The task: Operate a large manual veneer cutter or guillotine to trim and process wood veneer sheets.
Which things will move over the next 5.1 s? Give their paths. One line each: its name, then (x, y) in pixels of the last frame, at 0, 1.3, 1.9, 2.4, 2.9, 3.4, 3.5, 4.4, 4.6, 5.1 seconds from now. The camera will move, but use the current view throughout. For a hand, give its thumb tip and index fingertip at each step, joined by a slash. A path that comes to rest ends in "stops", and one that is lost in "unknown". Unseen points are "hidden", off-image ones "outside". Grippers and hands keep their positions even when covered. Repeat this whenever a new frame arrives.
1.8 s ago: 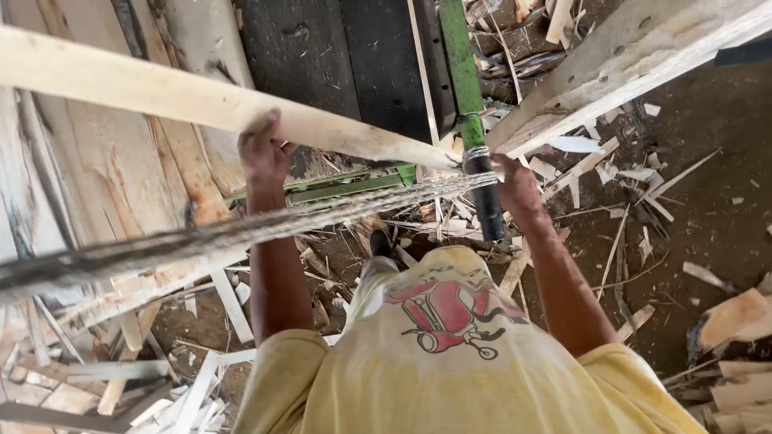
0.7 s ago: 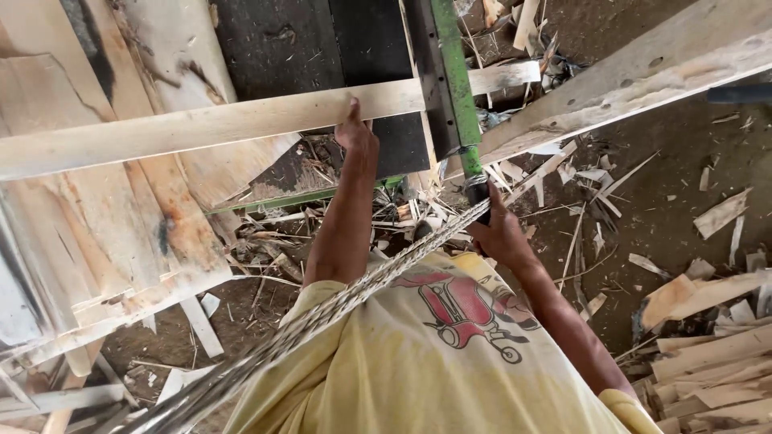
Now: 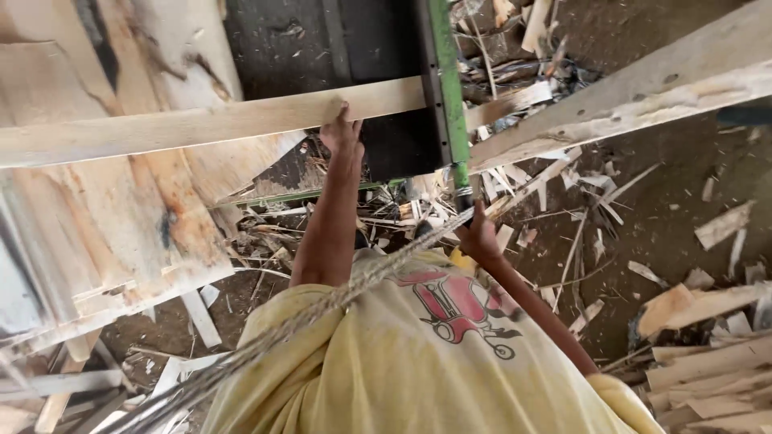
green cutter blade lever with black handle: (449, 84) (470, 55) (461, 51) (459, 49) (457, 42) (460, 92) (466, 95) (488, 93) (452, 105) (462, 95)
long pale veneer strip: (205, 124) (304, 75) (258, 116) (258, 106) (255, 120) (221, 151) (208, 143) (257, 129) (258, 136) (211, 138)
left hand: (345, 103)/(340, 106) (266, 187)/(259, 181) (259, 139)/(277, 134) (283, 127)/(242, 112) (238, 140)/(238, 129) (248, 142)/(227, 133) (262, 152)/(253, 158) (311, 126)/(309, 124) (314, 131)/(310, 128) (260, 134)/(234, 155)
right hand: (455, 223)/(467, 205) (483, 230)/(486, 208) (472, 226)/(488, 210) (471, 226)/(487, 209) (479, 221)/(490, 203) (475, 234)/(487, 208) (477, 235)/(484, 205) (507, 219)/(496, 204) (463, 226)/(469, 223) (480, 223)/(487, 196)

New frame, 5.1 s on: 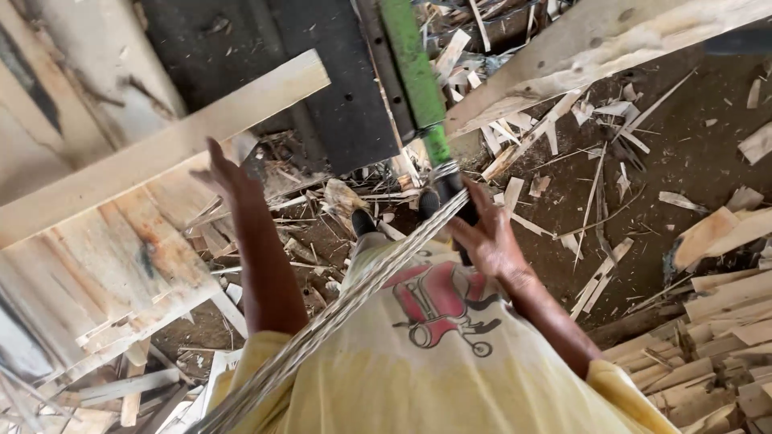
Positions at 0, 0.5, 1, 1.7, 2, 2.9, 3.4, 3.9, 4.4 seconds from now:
green cutter blade lever with black handle: (413, 66) (377, 88) (377, 88) (377, 88) (377, 88) (377, 88) (377, 88) (377, 88) (415, 26)
long pale veneer strip: hidden hidden hidden hidden hidden outside outside (301, 104) (289, 145)
left hand: (210, 138)/(193, 161) (318, 126)/(296, 116) (334, 125)/(304, 113) (335, 123)/(302, 111) (340, 120)/(307, 108) (335, 98)/(303, 82) outside (290, 193)/(273, 181) (290, 179)/(264, 144)
right hand: (447, 216)/(458, 180) (408, 181)/(407, 172) (394, 148)/(393, 145) (397, 126)/(408, 120) (402, 114)/(410, 109) (444, 103)/(447, 100) (344, 132)/(346, 71) (445, 139)/(451, 97) (417, 241)/(445, 164)

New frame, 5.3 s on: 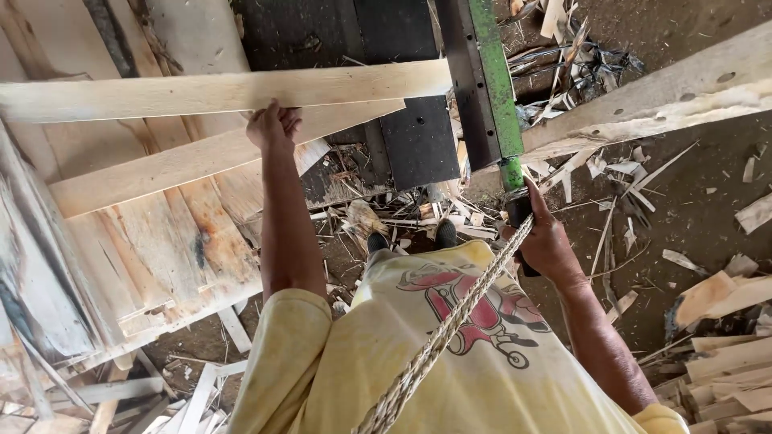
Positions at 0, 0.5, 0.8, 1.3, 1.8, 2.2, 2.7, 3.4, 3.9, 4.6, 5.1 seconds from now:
green cutter blade lever with black handle: (495, 82) (543, 57) (478, 75) (500, 49) (508, 42) (502, 76) (502, 66) (498, 81) (492, 112) stops
long pale veneer strip: (229, 152) (229, 152) (229, 152) (229, 152) (229, 152) (229, 152) (229, 152) (229, 152) (229, 152) (328, 161) (346, 208)
long pale veneer strip: (223, 93) (259, 90) (257, 103) (291, 71) (323, 107) (271, 133) (286, 112) (207, 116) (230, 116) (327, 173) (334, 207)
left hand: (274, 96)/(282, 108) (307, 92)/(308, 93) (309, 98)/(310, 102) (308, 96)/(302, 90) (294, 135)/(300, 126) (261, 121)/(270, 115) (274, 101)/(289, 96) (207, 94)/(219, 80) (326, 205)/(330, 199) (328, 179)/(320, 173) (341, 211)/(348, 202)
right hand: (503, 230)/(524, 178) (553, 223)/(571, 160) (502, 222)/(510, 184) (508, 223)/(532, 183) (511, 222)/(527, 184) (508, 224)/(528, 177) (530, 228)/(537, 187) (557, 198)/(546, 168) (383, 123)/(359, 73) (457, 176)/(458, 177) (475, 244)/(476, 219)

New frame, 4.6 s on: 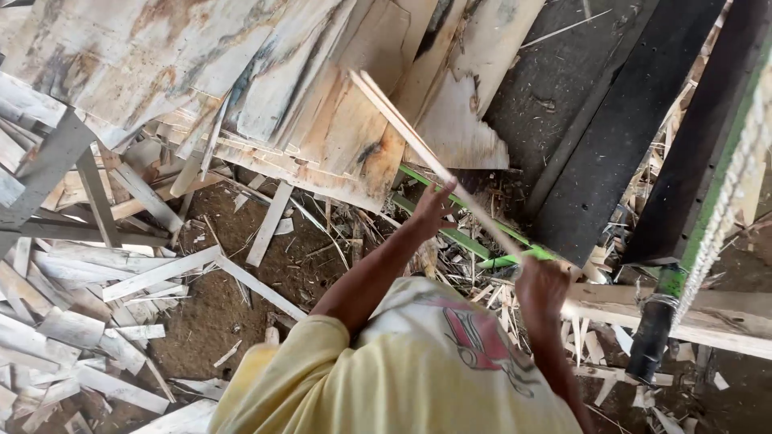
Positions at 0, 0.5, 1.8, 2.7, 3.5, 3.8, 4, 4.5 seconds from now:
long pale veneer strip: (449, 183) (428, 220) hidden hidden hidden hidden hidden hidden
long pale veneer strip: (456, 181) (439, 203) hidden hidden hidden hidden hidden hidden
veneer sheet with grey oval knot: (275, 42) (275, 42) (275, 42) (275, 42) (275, 42) (275, 42) (275, 42) outside
left hand: (457, 182)/(446, 180) (438, 210)/(442, 213) (211, 232)/(215, 228) (240, 144)/(223, 124) (236, 150)/(220, 116) (188, 158)/(175, 128) (182, 163)/(174, 129) (182, 152)/(183, 135)
right hand: (528, 267)/(528, 270) (497, 324)/(510, 312) (248, 248)/(246, 236) (303, 212)/(301, 198) (265, 134)/(299, 112) (270, 125)/(308, 106) (278, 121)/(317, 116) (216, 87)/(234, 77)

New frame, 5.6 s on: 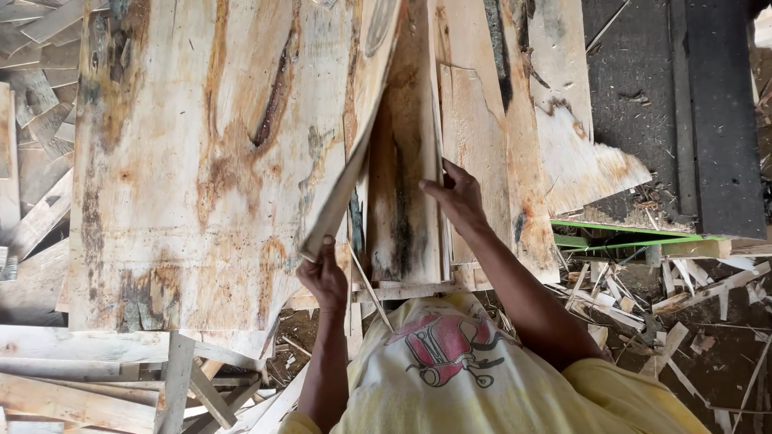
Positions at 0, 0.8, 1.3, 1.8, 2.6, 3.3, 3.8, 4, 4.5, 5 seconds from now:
large stained veneer sheet: (205, 163) (205, 163) (205, 163) (205, 163) (164, 219) (118, 250) (84, 273) (144, 243) (255, 184) (251, 188)
veneer sheet with grey oval knot: (368, 96) (351, 115) (356, 74) stops
narrow brown veneer sheet with dark stain: (404, 157) (410, 153) (403, 202) stops
left hand: (328, 245)/(334, 244) (289, 234)/(290, 225) (350, 270)/(314, 245) (220, 297)/(185, 332) (182, 359)/(188, 347) (230, 338)/(234, 329) (321, 291)/(307, 285) (365, 263)/(341, 255) (416, 235)/(387, 219) (421, 240)/(388, 217)
right hand: (419, 185)/(446, 160) (429, 188)/(458, 167) (455, 170)/(463, 147) (375, 237)/(374, 209) (341, 236)/(354, 197) (314, 284)/(308, 232) (273, 394)/(218, 368) (280, 342)/(251, 322) (352, 353)/(298, 297) (331, 304)/(312, 287)

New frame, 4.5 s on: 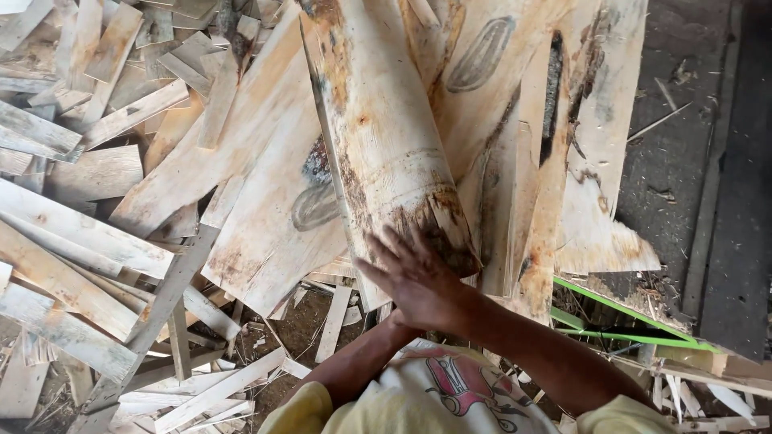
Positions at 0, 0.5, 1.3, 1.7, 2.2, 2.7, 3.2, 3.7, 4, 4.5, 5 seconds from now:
large stained veneer sheet: (384, 133) (377, 135) (510, 176) (509, 181) (501, 182) (525, 192) (527, 193) (554, 186) (545, 187) (514, 175) (532, 207)
left hand: (455, 253)/(434, 231) (458, 259)/(438, 227) (443, 301)/(462, 264) (437, 300)/(453, 268) (406, 295)/(420, 255) (386, 277)/(379, 244) (372, 255)/(401, 261) (472, 216)/(474, 190) (425, 248)/(426, 230) (469, 234)/(454, 199) (450, 331)/(458, 267)
right hand: (383, 317)/(359, 248) (381, 266)/(372, 245) (609, 307)/(602, 300) (569, 321)/(573, 312) (572, 320)/(578, 312) (607, 326)/(614, 316) (599, 326)/(616, 319) (626, 345)/(610, 310) (603, 318)/(615, 325) (539, 292)/(529, 317) (598, 281)/(597, 318)

